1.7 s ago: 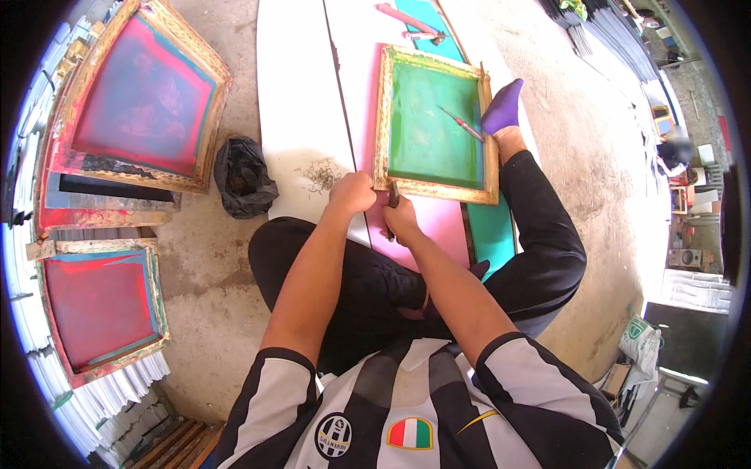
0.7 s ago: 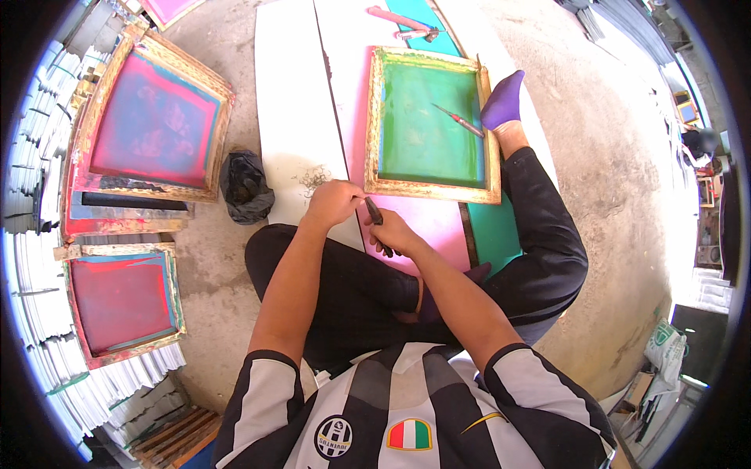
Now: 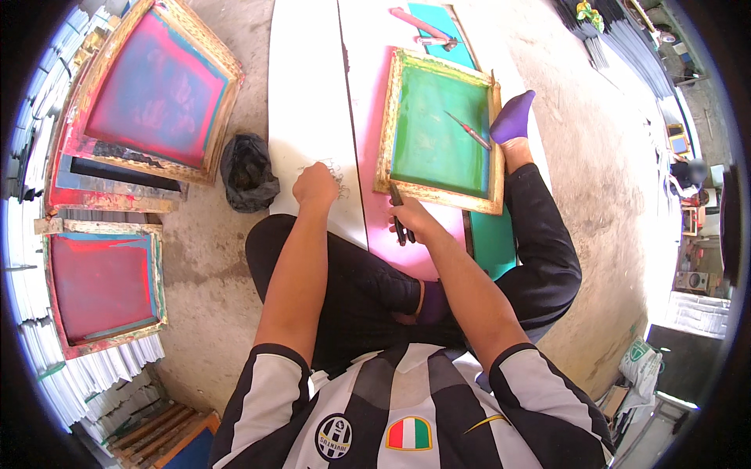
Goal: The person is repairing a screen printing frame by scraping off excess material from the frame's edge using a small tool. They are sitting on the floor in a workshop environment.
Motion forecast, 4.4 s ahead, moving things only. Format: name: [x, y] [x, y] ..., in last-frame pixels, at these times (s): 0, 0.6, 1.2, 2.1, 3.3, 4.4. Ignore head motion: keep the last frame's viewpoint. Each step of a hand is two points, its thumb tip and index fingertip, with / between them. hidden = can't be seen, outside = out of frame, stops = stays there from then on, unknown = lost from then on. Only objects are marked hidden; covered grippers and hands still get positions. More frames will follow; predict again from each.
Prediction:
black-handled pliers: [399, 209] [401, 207] [397, 207] [381, 216] [413, 209] [411, 213]
left hand: [327, 181]/[322, 179] [330, 181]/[324, 177] [340, 180]/[334, 178] [367, 191]/[370, 189] [358, 177]/[344, 186] [368, 182]/[355, 185]
right hand: [389, 211]/[390, 208] [391, 208]/[393, 206] [394, 211]/[395, 212] [375, 225]/[373, 218] [403, 211]/[407, 214] [405, 212]/[401, 209]

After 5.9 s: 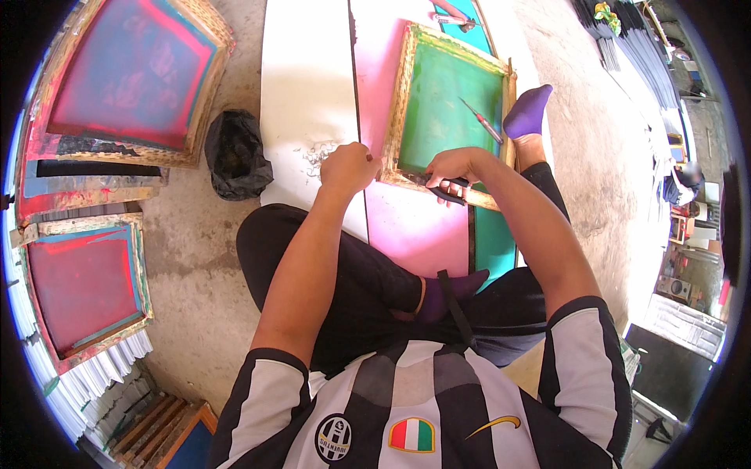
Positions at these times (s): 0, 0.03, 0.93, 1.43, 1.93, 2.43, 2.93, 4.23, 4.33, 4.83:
black-handled pliers: [437, 185] [437, 185] [410, 194] [401, 195] [377, 200] [399, 203] [406, 197] [396, 188] [394, 192] [384, 200]
left hand: [383, 162]/[366, 169] [383, 162]/[366, 169] [388, 160]/[369, 167] [383, 165]/[365, 167] [376, 173]/[367, 181] [356, 161]/[344, 163] [369, 174]/[377, 169] [363, 175]/[371, 173] [362, 175]/[369, 171] [372, 177]/[373, 174]
right hand: [428, 186]/[429, 178] [428, 186]/[430, 181] [403, 200]/[410, 205] [397, 203]/[402, 200] [370, 211]/[372, 210] [387, 198]/[391, 210] [401, 196]/[401, 205] [390, 202]/[393, 198] [389, 201]/[389, 198] [378, 212]/[376, 207]

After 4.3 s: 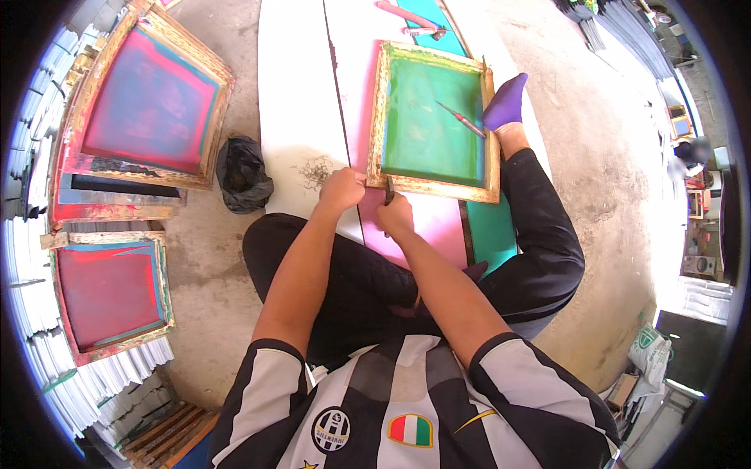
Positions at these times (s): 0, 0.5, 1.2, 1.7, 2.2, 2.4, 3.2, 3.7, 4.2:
left hand: [356, 185]/[362, 182] [363, 185]/[365, 183] [352, 190]/[346, 184] [360, 193]/[363, 192] [363, 188]/[362, 188] [364, 190]/[364, 186] [330, 179]/[322, 177] [360, 189]/[365, 188] [359, 189]/[364, 189]
right hand: [384, 207]/[385, 205] [372, 217]/[372, 213] [388, 202]/[391, 207] [391, 201]/[393, 202] [385, 212]/[384, 212] [377, 222]/[375, 223] [377, 205]/[380, 209] stops

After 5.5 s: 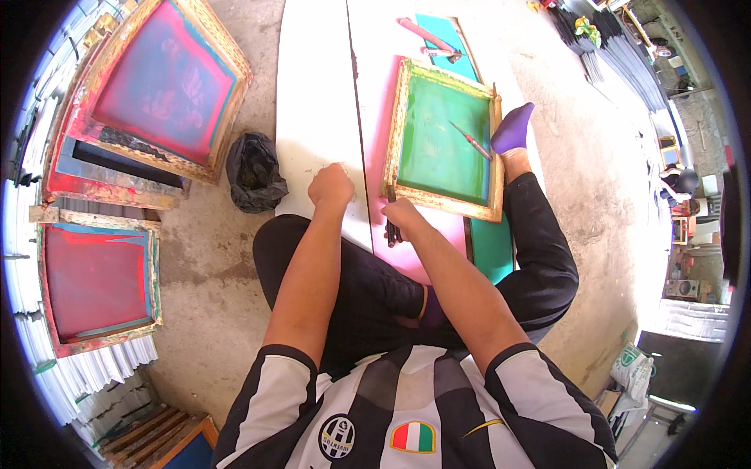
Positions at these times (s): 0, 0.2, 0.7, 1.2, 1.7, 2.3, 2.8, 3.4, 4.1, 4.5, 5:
black-handled pliers: [392, 211] [392, 210] [385, 206] [386, 213] [398, 214] [405, 212] [407, 211] [390, 209] [366, 214] [353, 217] [395, 227]
left hand: [345, 181]/[338, 179] [359, 184]/[362, 180] [368, 191]/[377, 184] [367, 194]/[371, 190] [372, 195]/[381, 183] [371, 196]/[385, 187] [374, 196]/[386, 189] [370, 192]/[380, 185] [361, 191]/[357, 197] [336, 179]/[329, 188] [362, 190]/[370, 180]
right hand: [386, 212]/[385, 215] [386, 212]/[385, 216] [384, 214]/[382, 217] [381, 221]/[378, 221] [386, 213]/[388, 214] [393, 214]/[398, 220] [394, 211]/[400, 216] [388, 217]/[391, 219] [361, 228]/[361, 226] [344, 220]/[343, 216] [384, 228]/[379, 221]

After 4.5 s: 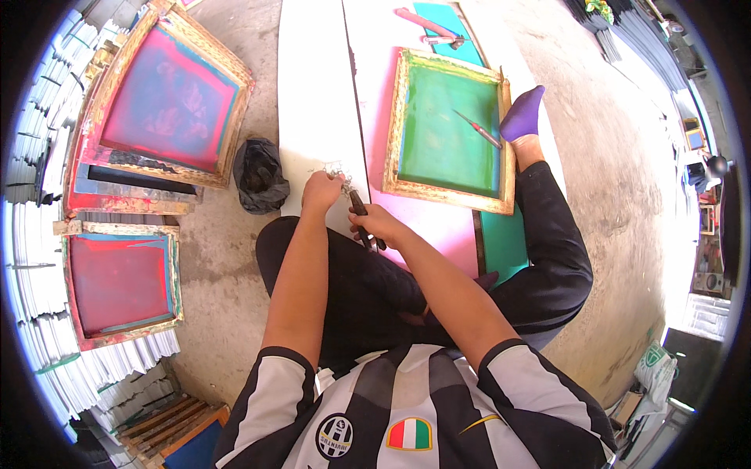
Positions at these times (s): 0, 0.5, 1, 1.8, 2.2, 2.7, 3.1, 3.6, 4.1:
black-handled pliers: [360, 213] [402, 222] [408, 227] [405, 232] [437, 230] [451, 224] [475, 219] [502, 224] [506, 227]
left hand: [342, 177]/[337, 185] [367, 186]/[376, 176] [366, 182]/[369, 179] [341, 186]/[329, 179] [409, 223]/[411, 185] [431, 227]/[424, 188] [443, 229]/[446, 194] [455, 232]/[454, 196] [483, 245]/[494, 212]
right hand: [350, 217]/[351, 212] [390, 223]/[387, 216] [398, 228]/[393, 220] [395, 234]/[392, 226] [427, 229]/[425, 223] [442, 223]/[439, 217] [468, 217]/[464, 210] [498, 219]/[495, 214] [500, 219]/[498, 215]

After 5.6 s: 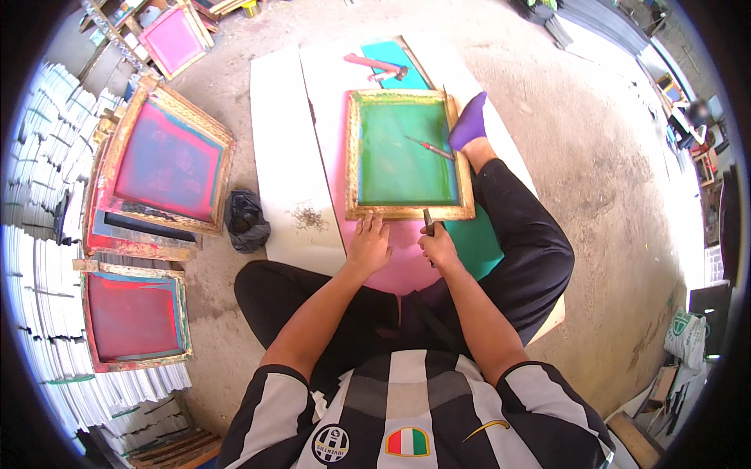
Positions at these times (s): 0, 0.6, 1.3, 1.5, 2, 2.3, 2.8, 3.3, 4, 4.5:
black-handled pliers: [429, 232] [410, 248] [407, 170] [398, 163] [401, 171] stops
wooden frame with green screen: [407, 154] [407, 154] [407, 154] [407, 154] [407, 154] [411, 158] [411, 162] [422, 179] [416, 175] [416, 175]
red-handled screwdriver: [433, 149] [433, 149] [433, 149] [433, 149] [423, 161] [432, 163] [448, 173] [454, 202] [360, 200] [364, 188]
left hand: [389, 248]/[387, 221] [388, 212]/[384, 197] [378, 241]/[382, 228] [373, 241]/[379, 225] [361, 218]/[342, 201] [358, 215]/[341, 210] [356, 211]/[342, 208] [351, 201]/[343, 196] [349, 200]/[342, 198] [351, 217]/[337, 197]
right hand: [422, 239]/[425, 232] [410, 244]/[413, 240] [398, 184]/[418, 173] [388, 178]/[404, 168] [422, 181]/[435, 176] [438, 186]/[446, 181] [449, 191]/[458, 189] [453, 221]/[461, 219] [378, 212]/[388, 207] [381, 208]/[387, 207]

